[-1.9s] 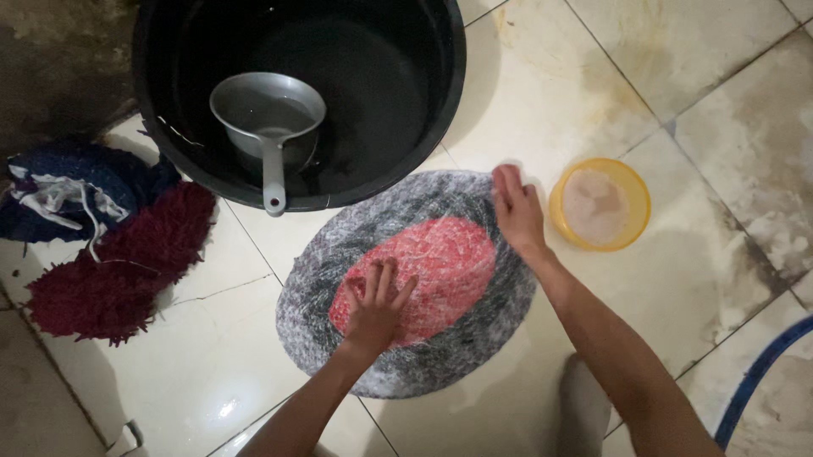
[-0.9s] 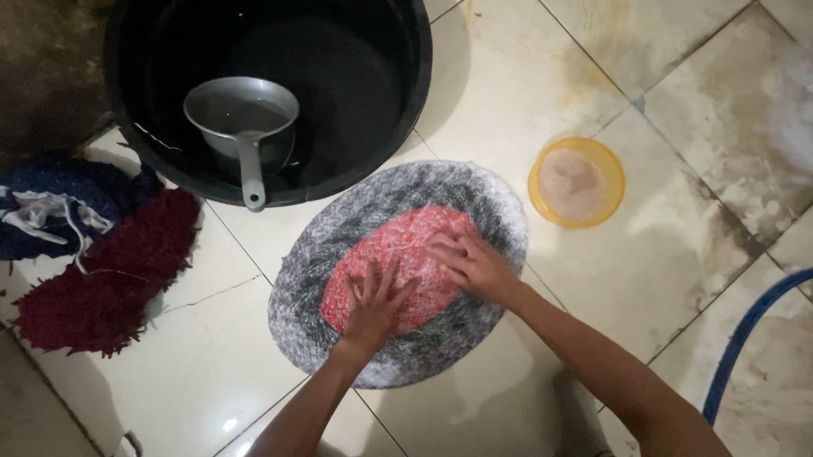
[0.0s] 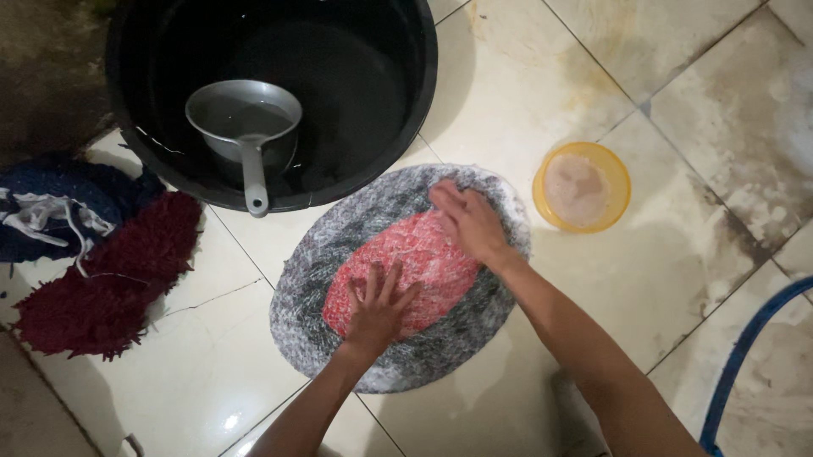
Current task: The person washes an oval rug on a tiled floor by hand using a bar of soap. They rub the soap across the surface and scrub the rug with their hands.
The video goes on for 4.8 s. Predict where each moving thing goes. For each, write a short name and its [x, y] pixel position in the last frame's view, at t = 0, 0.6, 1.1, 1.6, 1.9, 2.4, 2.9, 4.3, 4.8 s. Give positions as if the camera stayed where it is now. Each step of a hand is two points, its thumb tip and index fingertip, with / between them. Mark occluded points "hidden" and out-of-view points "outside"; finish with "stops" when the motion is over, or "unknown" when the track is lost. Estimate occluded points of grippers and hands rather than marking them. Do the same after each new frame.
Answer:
pink bar of soap: [447, 197] [478, 232] [514, 200] [527, 191] [447, 293] [512, 223] [418, 309] [389, 283] [425, 230]
left hand: [409, 335]/[418, 284] [412, 339]/[420, 290] [410, 356]/[419, 294] [414, 352]/[420, 295] [395, 345]/[422, 310] [413, 369]/[410, 319] [406, 369]/[407, 329] [397, 356]/[404, 318] [388, 365]/[378, 304]
right hand: [443, 213]/[436, 192] [474, 254]/[465, 229] [504, 207]/[509, 193] [512, 195]/[525, 172] [444, 309]/[429, 294] [498, 238]/[498, 210] [422, 325]/[406, 309] [387, 304]/[374, 281] [419, 251]/[410, 221]

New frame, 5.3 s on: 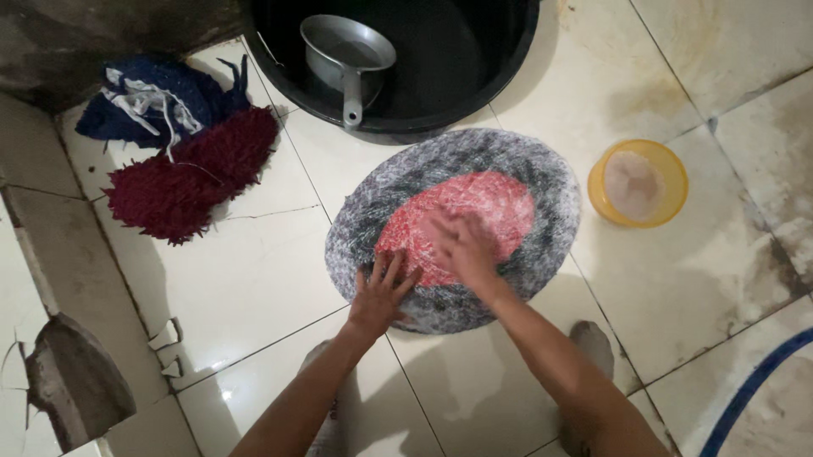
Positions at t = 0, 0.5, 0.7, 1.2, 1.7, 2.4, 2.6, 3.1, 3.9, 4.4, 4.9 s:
pink bar of soap: [440, 228] [430, 266] [484, 241] [446, 295] [484, 255] [495, 253] [457, 278] [509, 234] [495, 238] [541, 224] [494, 249]
left hand: [410, 322]/[420, 268] [409, 323]/[420, 271] [409, 329]/[421, 270] [413, 330]/[421, 268] [408, 325]/[434, 271] [409, 332]/[434, 274] [412, 330]/[435, 274] [410, 331]/[435, 274] [406, 340]/[438, 278] [409, 335]/[441, 278] [417, 324]/[440, 276]
right hand: [436, 248]/[428, 220] [428, 286]/[416, 260] [483, 261]/[472, 236] [449, 317]/[431, 293] [478, 274]/[478, 251] [482, 269]/[482, 253] [455, 300]/[446, 279] [498, 250]/[494, 229] [488, 257]/[481, 232] [534, 237]/[527, 217] [490, 269]/[475, 249]

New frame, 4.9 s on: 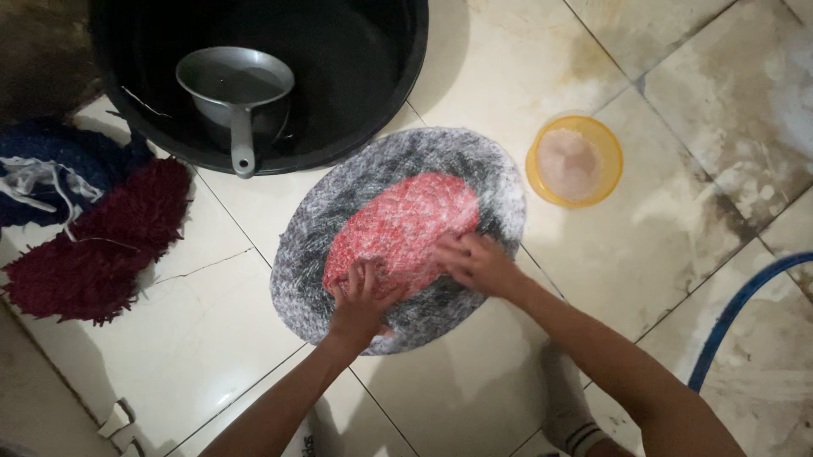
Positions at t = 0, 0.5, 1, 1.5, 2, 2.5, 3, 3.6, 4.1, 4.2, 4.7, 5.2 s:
pink bar of soap: [451, 249] [503, 194] [510, 189] [461, 224] [494, 198] [456, 210] [401, 255] [418, 222] [459, 174] [462, 172] [430, 207] [398, 243]
left hand: [389, 336]/[404, 283] [390, 333]/[405, 283] [389, 337]/[405, 284] [387, 340]/[403, 284] [388, 340]/[405, 284] [387, 342]/[408, 282] [389, 342]/[409, 287] [390, 339]/[412, 281] [391, 339]/[412, 283] [391, 341]/[411, 284] [398, 320]/[413, 288] [396, 319]/[411, 286]
right hand: [450, 270]/[432, 253] [489, 206]/[496, 179] [493, 203]/[494, 186] [463, 243]/[454, 221] [481, 205]/[486, 181] [451, 232]/[439, 211] [403, 278]/[389, 258] [412, 245]/[397, 225] [450, 194]/[445, 172] [449, 190]/[449, 166] [427, 233]/[406, 211] [404, 260]/[390, 241]

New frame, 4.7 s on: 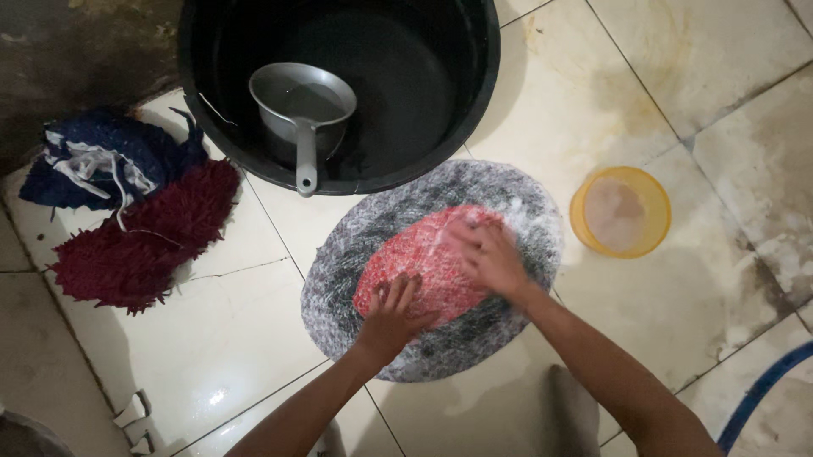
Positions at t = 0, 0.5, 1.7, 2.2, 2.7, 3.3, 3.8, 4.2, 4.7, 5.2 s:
pink bar of soap: [466, 235] [429, 265] [462, 210] [454, 207] [420, 238] [407, 227] [453, 183] [428, 210] [471, 164] [473, 168]
left hand: [419, 341]/[438, 311] [417, 340]/[436, 309] [416, 325]/[437, 305] [411, 333]/[437, 307] [413, 344]/[433, 288] [414, 341]/[430, 281] [418, 341]/[441, 287] [415, 342]/[436, 285] [416, 342]/[440, 281] [411, 346]/[434, 287]
right hand: [460, 260]/[442, 236] [434, 283]/[422, 263] [451, 227]/[444, 205] [448, 230]/[435, 209] [419, 260]/[402, 236] [405, 250]/[390, 227] [445, 197]/[440, 169] [425, 239]/[412, 213] [461, 174]/[459, 156] [466, 190]/[455, 164]

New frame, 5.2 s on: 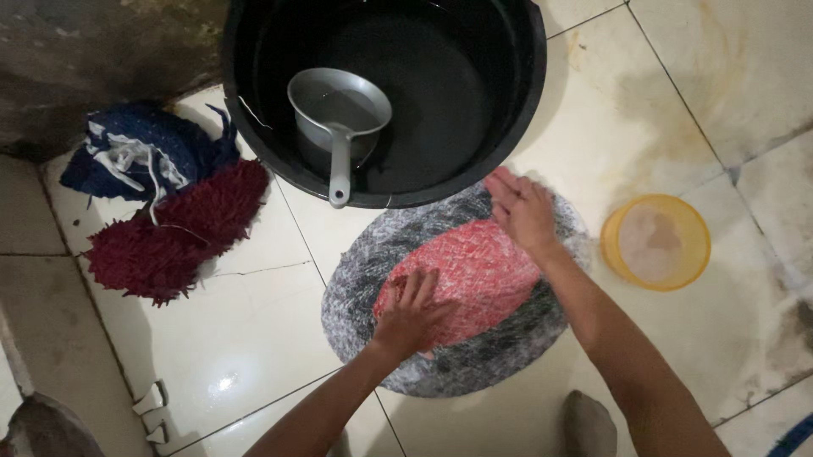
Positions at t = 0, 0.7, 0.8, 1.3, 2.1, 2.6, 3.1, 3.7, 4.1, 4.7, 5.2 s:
pink bar of soap: [502, 184] [510, 191] [528, 178] [502, 208] [533, 209] [509, 237] [553, 194] [567, 174] [541, 202] [531, 224] [533, 220]
right hand: [494, 206]/[483, 179] [508, 211]/[498, 186] [517, 198]/[513, 169] [501, 227]/[486, 206] [531, 216]/[524, 202] [505, 261]/[498, 237] [540, 205]/[547, 182] [552, 179]/[560, 155] [533, 220]/[526, 199] [520, 243]/[514, 218] [524, 239]/[525, 217]

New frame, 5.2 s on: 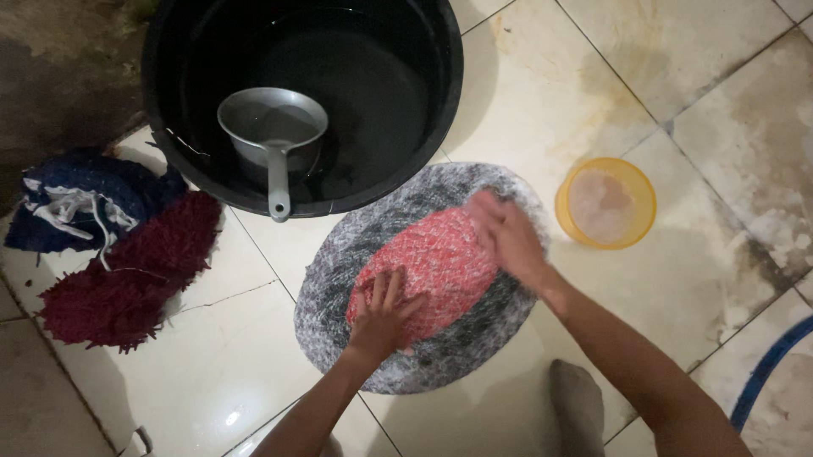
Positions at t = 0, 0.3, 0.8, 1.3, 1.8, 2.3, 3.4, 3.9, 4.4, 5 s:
pink bar of soap: [485, 207] [512, 191] [502, 233] [470, 250] [527, 227] [458, 296] [425, 314] [431, 259] [388, 295] [357, 288]
left hand: [410, 354]/[426, 293] [409, 355]/[427, 293] [409, 357]/[426, 293] [409, 353]/[426, 294] [412, 350]/[416, 297] [407, 371]/[396, 308] [401, 377]/[398, 322] [400, 381]/[399, 322] [400, 376]/[400, 323] [402, 386]/[401, 325]
right hand: [479, 227]/[477, 206] [507, 212]/[500, 190] [496, 254]/[487, 226] [461, 278]/[459, 253] [513, 247]/[516, 215] [462, 319]/[442, 298] [427, 337]/[410, 316] [428, 282]/[414, 259] [397, 315]/[371, 299] [368, 309]/[341, 294]

